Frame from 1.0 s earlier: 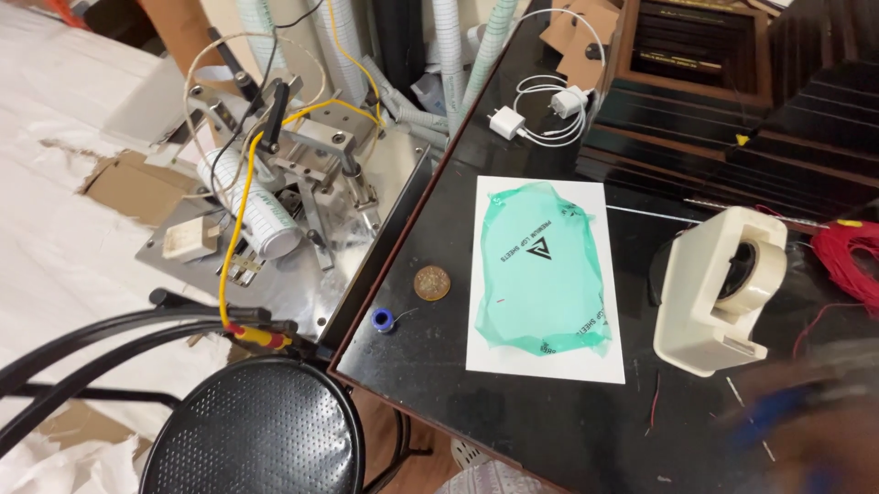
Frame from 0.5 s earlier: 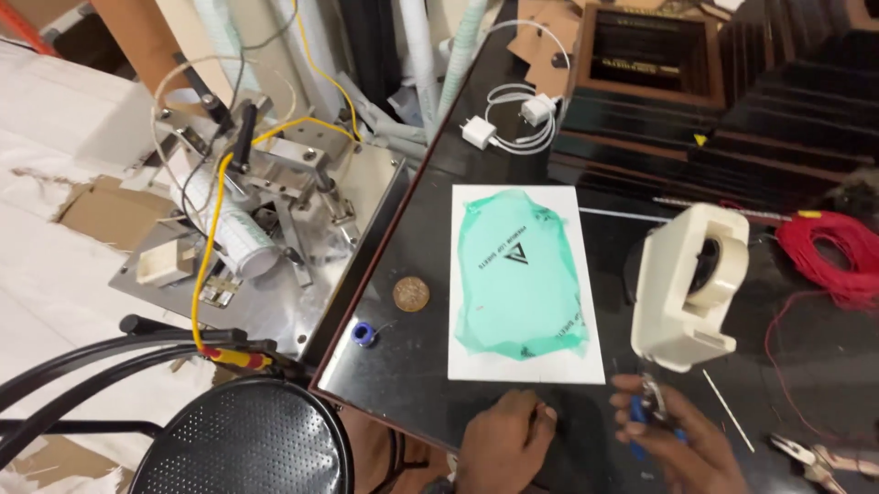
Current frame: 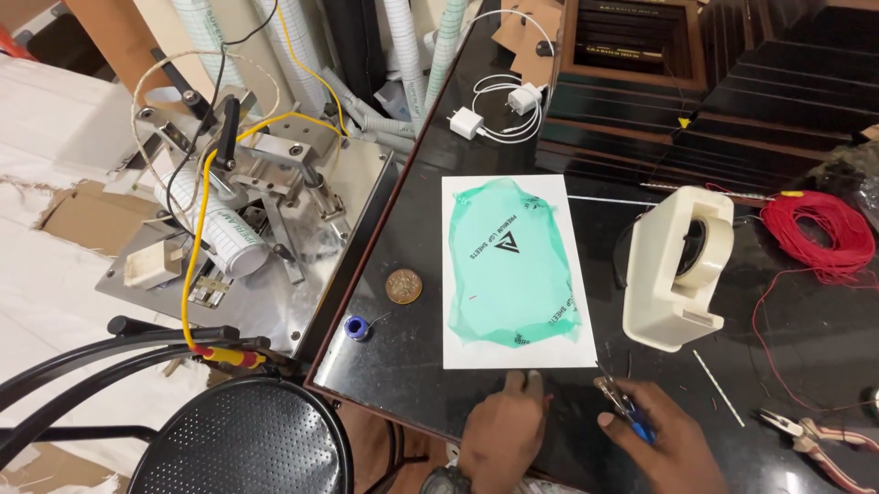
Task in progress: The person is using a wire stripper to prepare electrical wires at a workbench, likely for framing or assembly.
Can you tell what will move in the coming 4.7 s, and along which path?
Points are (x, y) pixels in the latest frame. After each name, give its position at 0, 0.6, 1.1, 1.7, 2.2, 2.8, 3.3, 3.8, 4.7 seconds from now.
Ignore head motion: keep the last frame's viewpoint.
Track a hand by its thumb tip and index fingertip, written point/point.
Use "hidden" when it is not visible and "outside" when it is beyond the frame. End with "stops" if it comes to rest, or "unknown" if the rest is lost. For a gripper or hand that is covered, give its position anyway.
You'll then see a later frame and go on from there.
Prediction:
blue-handled wire stripper: (625, 408) (617, 432) (609, 443) (612, 446) (615, 471) (606, 447) (638, 442) (660, 439) (699, 429)
short red wire piece: (548, 401) (564, 397) (578, 418) (583, 420) (580, 440) (540, 412) (395, 464) (462, 407) (546, 408)
left hand: (536, 410)/(530, 384) (553, 406)/(568, 409) (571, 436)/(569, 416) (571, 435)/(567, 428) (577, 449)/(534, 484) (502, 399)/(532, 453) (466, 411)/(476, 448) (424, 389)/(441, 443) (502, 412)/(538, 439)
right hand: (602, 416)/(607, 387) (595, 437)/(596, 385) (596, 454)/(585, 397) (603, 458)/(595, 409) (607, 481)/(594, 442) (601, 481)/(580, 436) (649, 450)/(632, 414) (637, 468)/(646, 416) (604, 454)/(614, 442)

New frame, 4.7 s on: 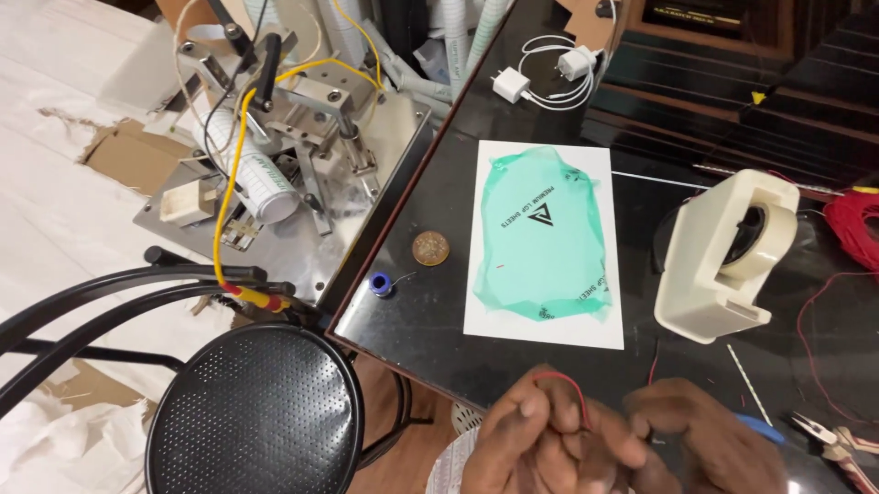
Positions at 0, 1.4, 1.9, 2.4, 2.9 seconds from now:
blue-handled wire stripper: (735, 427) (700, 433) (663, 437) (656, 444) (649, 455)
short red wire piece: (571, 386) (582, 379) (610, 391) (627, 415) (619, 414)
left hand: (523, 384)/(559, 415) (583, 377)/(583, 372) (607, 397)/(607, 403) (615, 425)/(609, 428) (610, 416)/(587, 440)
right hand: (625, 440)/(637, 429) (706, 460)/(677, 386) (653, 446)/(643, 397) (627, 446)/(619, 398) (636, 455)/(626, 424)

